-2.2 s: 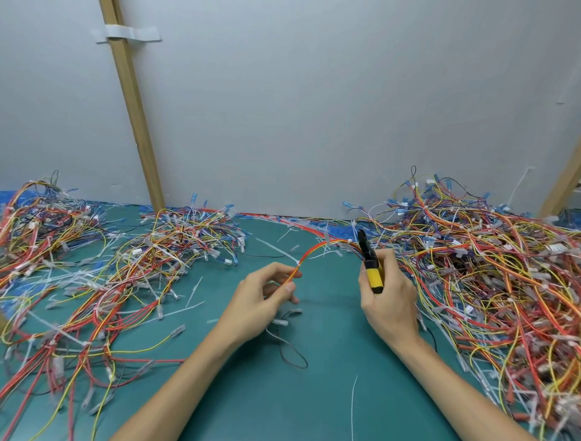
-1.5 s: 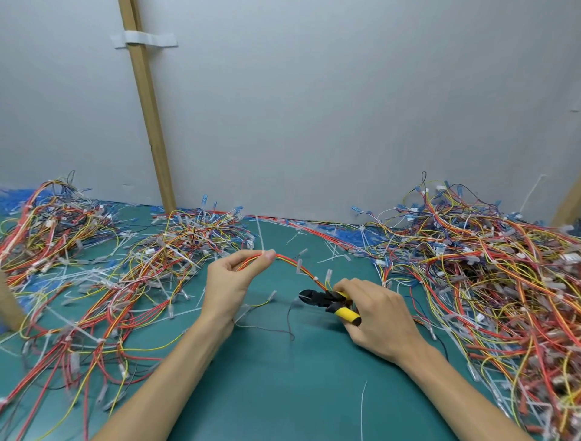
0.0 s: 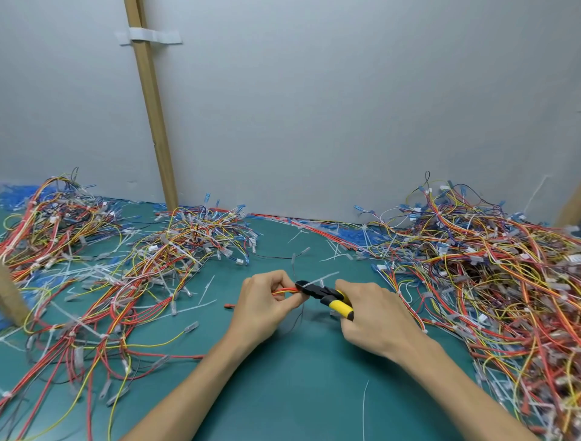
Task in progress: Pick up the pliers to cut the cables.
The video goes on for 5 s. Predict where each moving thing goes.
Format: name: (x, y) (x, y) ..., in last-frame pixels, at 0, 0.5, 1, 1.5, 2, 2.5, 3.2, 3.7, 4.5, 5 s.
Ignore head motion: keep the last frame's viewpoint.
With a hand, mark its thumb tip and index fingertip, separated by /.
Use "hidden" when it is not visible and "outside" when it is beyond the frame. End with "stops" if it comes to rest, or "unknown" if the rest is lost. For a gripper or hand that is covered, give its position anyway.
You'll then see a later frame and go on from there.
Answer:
yellow and black cutting pliers: (332, 300) (332, 305) (335, 297) (453, 280) (467, 321) (498, 326) (479, 326) (468, 319) (426, 327) (425, 328)
red and yellow wire harness: (289, 291) (290, 292) (281, 278) (316, 281) (303, 287) (317, 281) (322, 298) (320, 307) (326, 310) (302, 298)
left hand: (307, 290)/(289, 299) (308, 293)/(291, 303) (296, 277)/(283, 285) (256, 254)/(258, 256) (222, 245)/(223, 242) (374, 304)/(386, 295) (415, 353)/(407, 354) (343, 372)/(338, 358) (354, 319)/(358, 321) (302, 278)/(305, 288)
right hand: (342, 310)/(349, 304) (353, 321)/(350, 313) (349, 312)/(354, 304) (426, 293)/(425, 281) (452, 332)/(443, 316) (493, 326)/(487, 314) (479, 331)/(474, 319) (461, 340)/(452, 319) (407, 348)/(418, 353) (406, 349)/(403, 342)

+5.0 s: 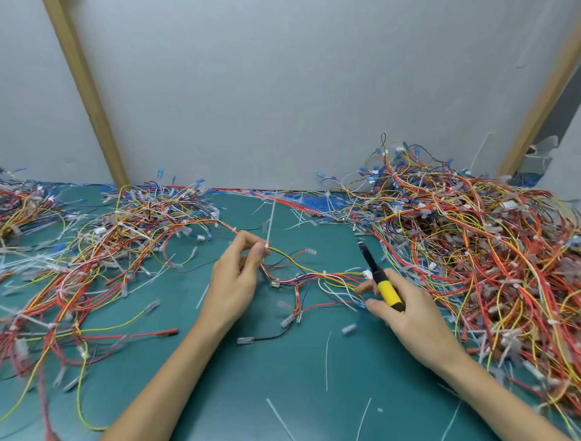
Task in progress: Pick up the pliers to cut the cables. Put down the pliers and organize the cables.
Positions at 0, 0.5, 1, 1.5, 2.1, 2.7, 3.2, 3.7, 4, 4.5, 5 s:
yellow and black cutting pliers: (382, 280) (356, 276) (319, 266) (319, 275) (318, 278) (372, 322) (374, 352) (382, 353) stops
red and yellow wire harness: (263, 264) (269, 274) (263, 271) (266, 274) (264, 275) (264, 274) (261, 270) (254, 264) (250, 259) (275, 195) (330, 213)
left hand: (262, 244)/(266, 254) (273, 264)/(278, 270) (270, 266)/(276, 274) (270, 270)/(276, 275) (270, 268)/(276, 274) (269, 266)/(274, 273) (265, 260)/(269, 266) (256, 250)/(260, 253) (249, 239)/(252, 240) (284, 256)/(267, 275) (329, 203)/(344, 193)
right hand: (363, 299)/(360, 293) (369, 298)/(368, 282) (334, 279)/(333, 266) (341, 288)/(334, 279) (341, 292)/(333, 282) (363, 347)/(369, 318) (362, 372)/(353, 339) (329, 274)/(327, 265) (311, 273)/(315, 269) (347, 197)/(342, 204) (354, 200)/(351, 196)

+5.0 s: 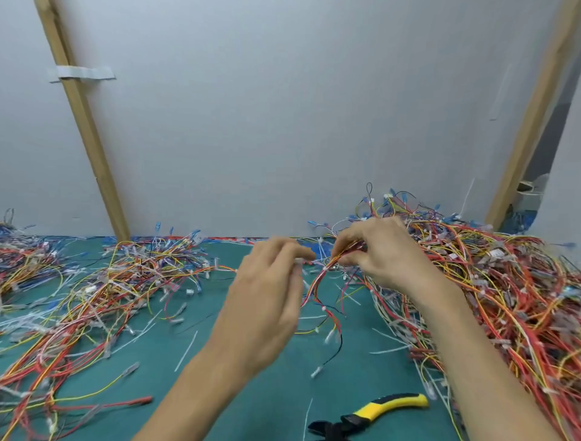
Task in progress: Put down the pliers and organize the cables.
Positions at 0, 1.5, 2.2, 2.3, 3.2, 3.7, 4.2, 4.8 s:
red and yellow wire harness: (304, 273) (266, 257) (276, 256) (277, 253) (294, 256) (292, 255) (299, 250) (295, 255)
left hand: (298, 267)/(313, 256) (257, 234)/(267, 233) (273, 227)/(280, 222) (274, 226)/(283, 223) (288, 223)/(292, 225) (278, 222)/(281, 223) (279, 222)/(286, 220) (277, 225)/(275, 224)
right hand: (332, 257)/(328, 253) (302, 302)/(295, 291) (325, 245)/(321, 254) (336, 243)/(330, 252) (321, 242)/(309, 238) (304, 265)/(325, 215) (316, 237)/(312, 237) (292, 256)/(296, 253)

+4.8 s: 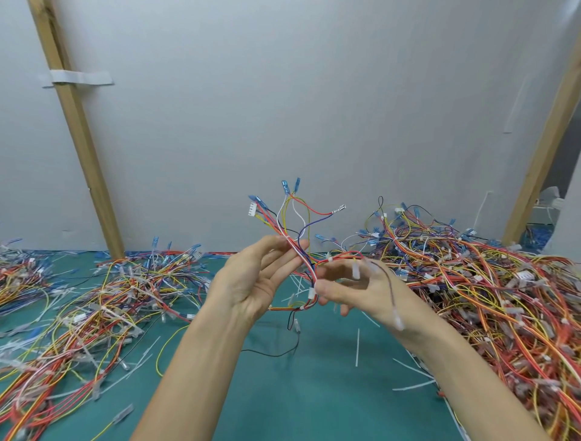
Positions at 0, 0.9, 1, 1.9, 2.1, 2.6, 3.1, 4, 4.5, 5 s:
red and yellow wire harness: (313, 282) (325, 272) (328, 272) (349, 257) (352, 256) (349, 255) (342, 257) (363, 240) (375, 238) (370, 235)
left hand: (292, 247)/(291, 245) (292, 236)/(287, 231) (291, 231)/(288, 229) (327, 268)/(337, 283) (335, 269)/(339, 282) (332, 276)/(325, 277) (329, 280)/(319, 274) (331, 289)/(343, 236) (332, 267)/(336, 275) (336, 268)/(348, 283)
right hand: (310, 284)/(314, 279) (330, 274)/(324, 271) (335, 272)/(324, 271) (365, 239)/(356, 230) (367, 236)/(358, 228) (362, 236)/(353, 232) (359, 233)/(342, 238) (373, 233)/(377, 224) (389, 226)/(390, 209) (391, 220)/(403, 200)

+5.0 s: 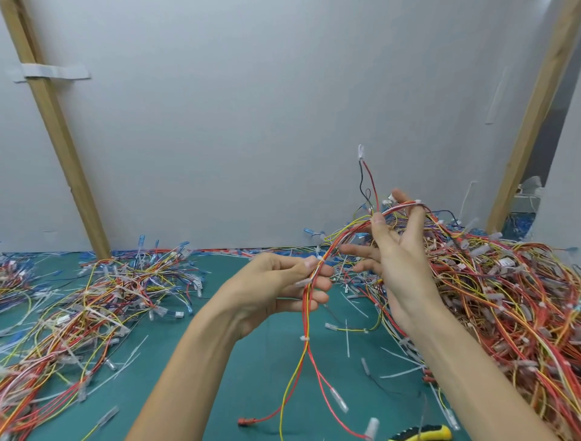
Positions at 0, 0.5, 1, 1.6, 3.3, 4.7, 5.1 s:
red and yellow wire harness: (354, 226) (347, 220) (304, 208) (292, 209) (364, 257) hidden hidden
left hand: (320, 260)/(334, 275) (310, 254)/(321, 257) (283, 229)/(292, 238) (272, 225)/(278, 234) (334, 333)/(382, 293) unknown
right hand: (374, 211)/(386, 191) (357, 219)/(360, 195) (303, 274)/(301, 289) (281, 293)/(286, 305) (355, 230)/(353, 212) unknown

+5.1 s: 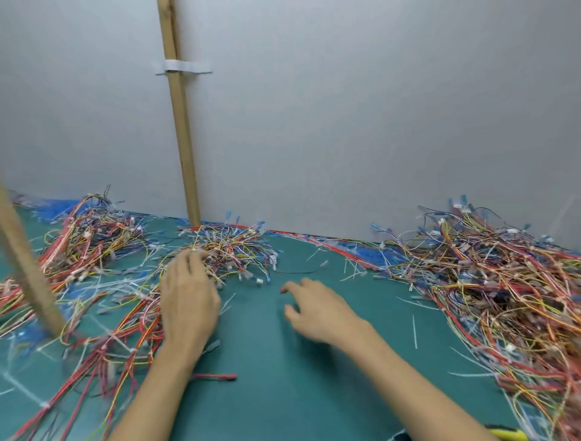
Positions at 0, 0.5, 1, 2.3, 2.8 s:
red and yellow wire harness: hidden (199, 267) (300, 283) (330, 267) (337, 250)
left hand: (201, 286)/(201, 261) (213, 273)/(209, 272) (297, 301)/(295, 299) (271, 286)/(269, 280) (319, 236)/(326, 237)
right hand: (289, 305)/(284, 291) (285, 316)/(280, 296) (320, 277)/(305, 283) (364, 245)/(368, 231) (369, 246)/(357, 244)

